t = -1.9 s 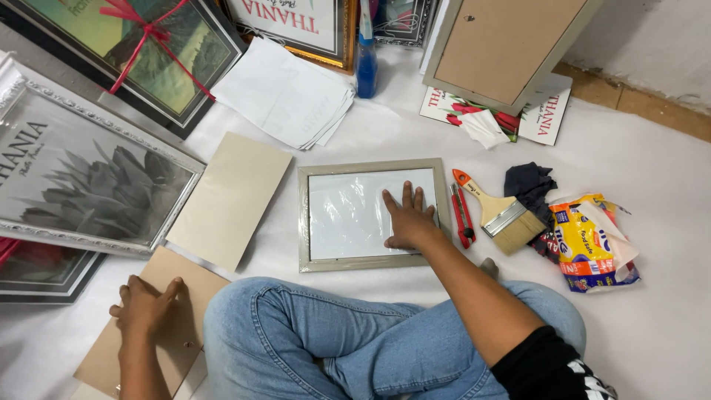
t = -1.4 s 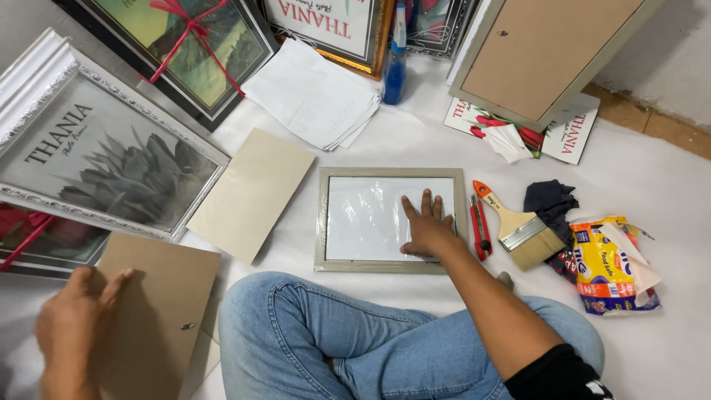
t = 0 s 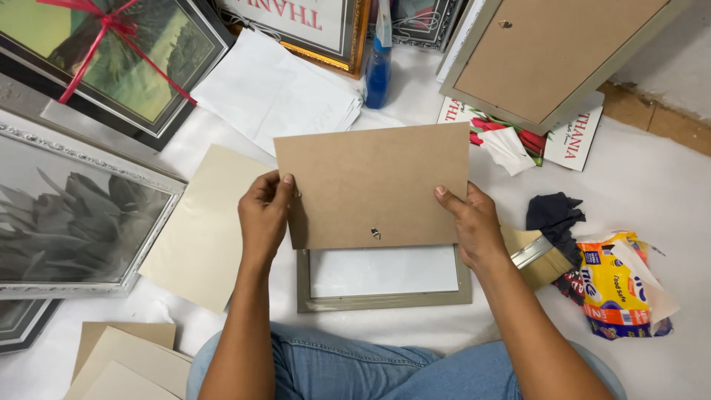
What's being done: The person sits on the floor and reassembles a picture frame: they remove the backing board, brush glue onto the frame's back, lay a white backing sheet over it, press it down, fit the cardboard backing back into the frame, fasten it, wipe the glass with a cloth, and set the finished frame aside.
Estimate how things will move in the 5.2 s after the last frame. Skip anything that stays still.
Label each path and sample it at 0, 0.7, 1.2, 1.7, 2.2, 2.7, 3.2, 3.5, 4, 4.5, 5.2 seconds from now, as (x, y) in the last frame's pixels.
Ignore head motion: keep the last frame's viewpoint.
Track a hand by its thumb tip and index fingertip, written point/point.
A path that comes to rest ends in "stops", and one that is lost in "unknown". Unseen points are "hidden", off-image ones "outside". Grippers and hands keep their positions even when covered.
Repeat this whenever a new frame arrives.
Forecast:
brown backing board: (374, 187) (375, 213) (386, 199) (381, 202) (378, 237) (377, 250) (381, 254) (382, 253) (383, 251) (381, 252) (357, 234)
left hand: (290, 178)/(288, 176) (293, 186)/(290, 165) (305, 184)/(305, 166) (308, 196)/(304, 186) (304, 228)/(296, 220) (305, 242)/(303, 239) (303, 247)/(305, 242) (290, 245)/(293, 242) (304, 235)/(307, 234) (319, 224)/(307, 224) (287, 196)/(295, 203)
right hand: (439, 189)/(441, 183) (440, 201)/(458, 166) (441, 191)/(489, 143) (441, 199)/(459, 186) (432, 232)/(454, 215) (443, 242)/(456, 227) (450, 247)/(456, 238) (444, 244)/(454, 227) (441, 248)/(454, 228) (449, 247)/(453, 231) (455, 229)/(457, 218)

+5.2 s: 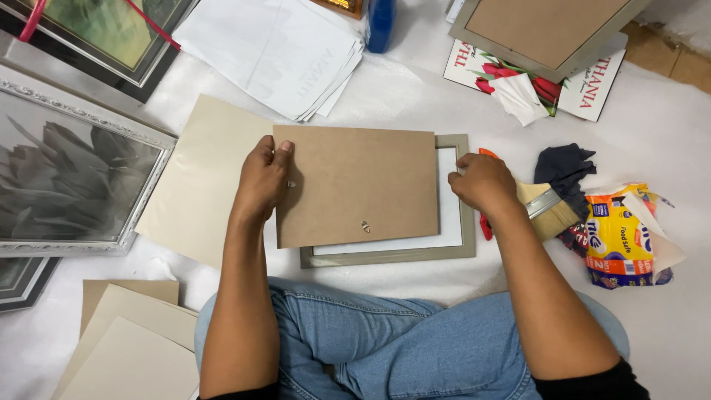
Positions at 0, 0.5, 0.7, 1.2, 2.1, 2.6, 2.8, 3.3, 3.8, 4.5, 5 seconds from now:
brown backing board: (357, 186) (350, 194) (356, 188) (360, 202) (376, 201) (383, 201) (382, 201) (386, 187) stops
small silver picture frame: (389, 203) (388, 201) (385, 201) (380, 200) (382, 200) (383, 200) (382, 201) (387, 187) stops
left hand: (282, 145)/(290, 153) (282, 153)/(287, 155) (278, 148)/(283, 150) (293, 164)/(286, 168) (317, 180)/(294, 174) (299, 193)/(294, 188) (302, 192)/(300, 187) (286, 214)/(282, 200) (291, 203)/(288, 196) (303, 187)/(292, 198) (298, 183)/(290, 193)
right hand: (458, 180)/(460, 169) (456, 180)/(472, 167) (445, 192)/(479, 166) (449, 195)/(476, 169) (444, 194)/(473, 173) (446, 196)/(470, 176) (444, 198)/(470, 178) (401, 202)/(406, 156) (317, 243)/(316, 220) outside outside

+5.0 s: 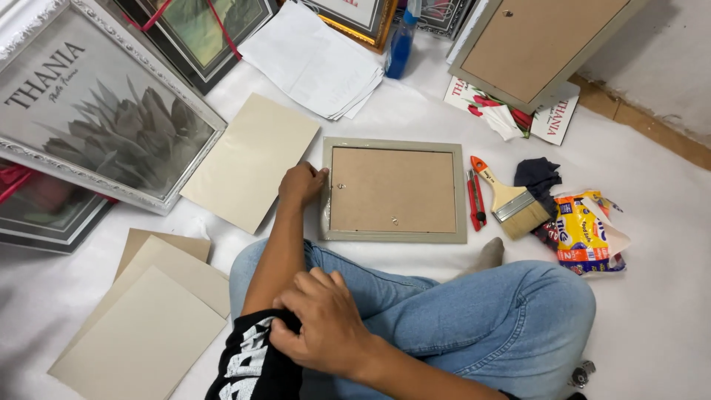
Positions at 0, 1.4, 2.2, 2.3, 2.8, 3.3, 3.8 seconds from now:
brown backing board: (392, 190) (392, 190) (392, 190) (392, 190) (392, 190) (399, 184) (408, 172)
small silver picture frame: (393, 190) (393, 190) (393, 190) (393, 190) (393, 190) (399, 184) (408, 173)
left hand: (324, 171)/(315, 181) (339, 184)/(322, 190) (333, 184)/(319, 186) (334, 184)/(319, 186) (338, 181)/(323, 185) (341, 175)/(328, 180) (346, 157)/(324, 136)
right hand: (278, 321)/(280, 312) (469, 193)/(460, 183) (459, 199)/(448, 189) (458, 200)/(449, 191) (470, 193)/(469, 189) (453, 185)/(465, 194) (466, 163)/(477, 172)

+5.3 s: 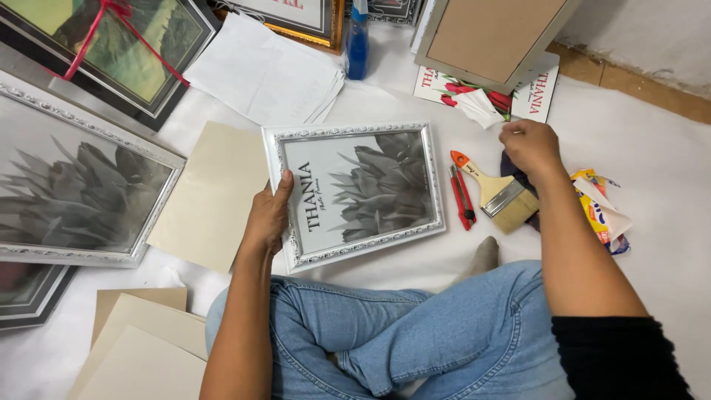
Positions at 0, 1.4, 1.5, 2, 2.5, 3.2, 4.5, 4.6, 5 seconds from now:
dark cloth with red print: (515, 171) (316, 231) (368, 217) (326, 220) (421, 193) (300, 145) (326, 237) (334, 230) (422, 199)
left hand: (287, 170)/(296, 195) (293, 164)/(309, 191) (292, 161)/(306, 184) (272, 158)/(296, 187) (264, 156)/(291, 180) (249, 151)/(291, 169) (269, 159)/(297, 185) (273, 159)/(298, 186) (276, 158)/(298, 184)
right hand: (504, 135)/(505, 129) (337, 236)/(319, 193) (383, 228)/(373, 185) (294, 242)/(293, 209) (403, 197)/(414, 179) (283, 162)/(268, 137) (312, 265)/(301, 229) (323, 249)/(313, 216) (406, 200)/(420, 184)

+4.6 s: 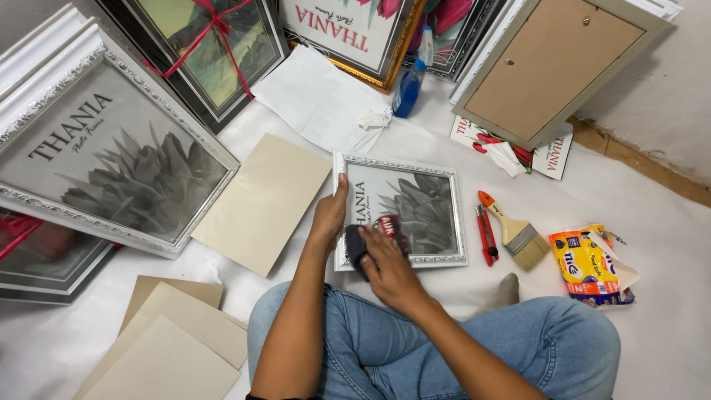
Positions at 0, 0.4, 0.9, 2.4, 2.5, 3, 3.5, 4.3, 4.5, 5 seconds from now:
small silver picture frame: (400, 212) (395, 212) (398, 213) (403, 210) (406, 203) (403, 198) (406, 206) (416, 215) (414, 221) (423, 218)
dark cloth with red print: (375, 242) (442, 230) (372, 179) (377, 167) (387, 159) (437, 224) (428, 210) (461, 169) (480, 184) (505, 208)
left hand: (347, 170)/(347, 200) (345, 171)/(346, 198) (338, 173)/(347, 200) (351, 178)/(354, 202) (353, 179)/(354, 198) (337, 181)/(342, 194) (339, 185)/(345, 199) (353, 186)/(356, 203) (354, 189)/(355, 205) (345, 185)/(351, 204)
right hand: (364, 258)/(358, 228) (428, 229)/(441, 217) (358, 192)/(357, 164) (359, 187)/(356, 152) (372, 181)/(365, 147) (431, 246)/(416, 219) (411, 220)/(408, 191) (443, 172)/(441, 146) (488, 198)/(487, 173) (495, 201)/(502, 200)

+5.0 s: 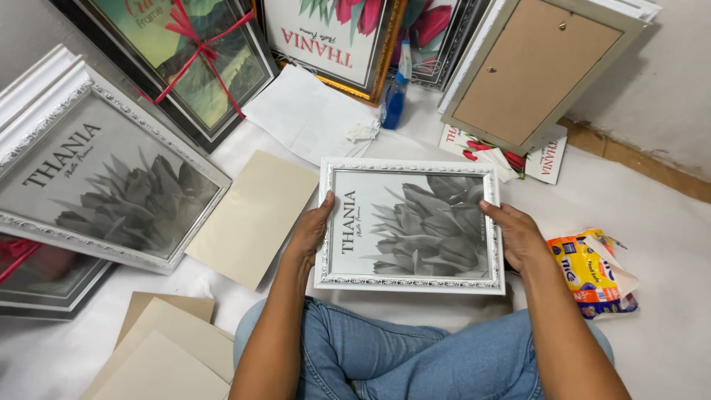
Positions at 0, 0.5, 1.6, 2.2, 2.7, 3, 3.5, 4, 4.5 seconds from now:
small silver picture frame: (410, 224) (393, 220) (402, 177) (402, 192) (371, 216) (373, 239) (363, 252) (372, 305) (265, 244)
dark cloth with red print: (496, 212) (528, 244) stops
cream cardboard sheet: (253, 219) (253, 219) (263, 223) (123, 360) outside outside stops
left hand: (329, 194)/(340, 213) (303, 188)/(315, 196) (270, 241)/(287, 224) (172, 351)/(182, 315) (213, 344)/(191, 328) (279, 241)/(264, 224) (334, 292)/(323, 231) (375, 329)/(367, 322) (263, 241)/(226, 238)
right hand: (480, 205)/(492, 203) (467, 198)/(466, 198) (479, 183)/(477, 185) (477, 195)/(467, 191) (448, 204)/(439, 198) (443, 204)/(439, 203) (427, 215)/(413, 214) (419, 240)/(405, 247) (445, 196)/(414, 203)

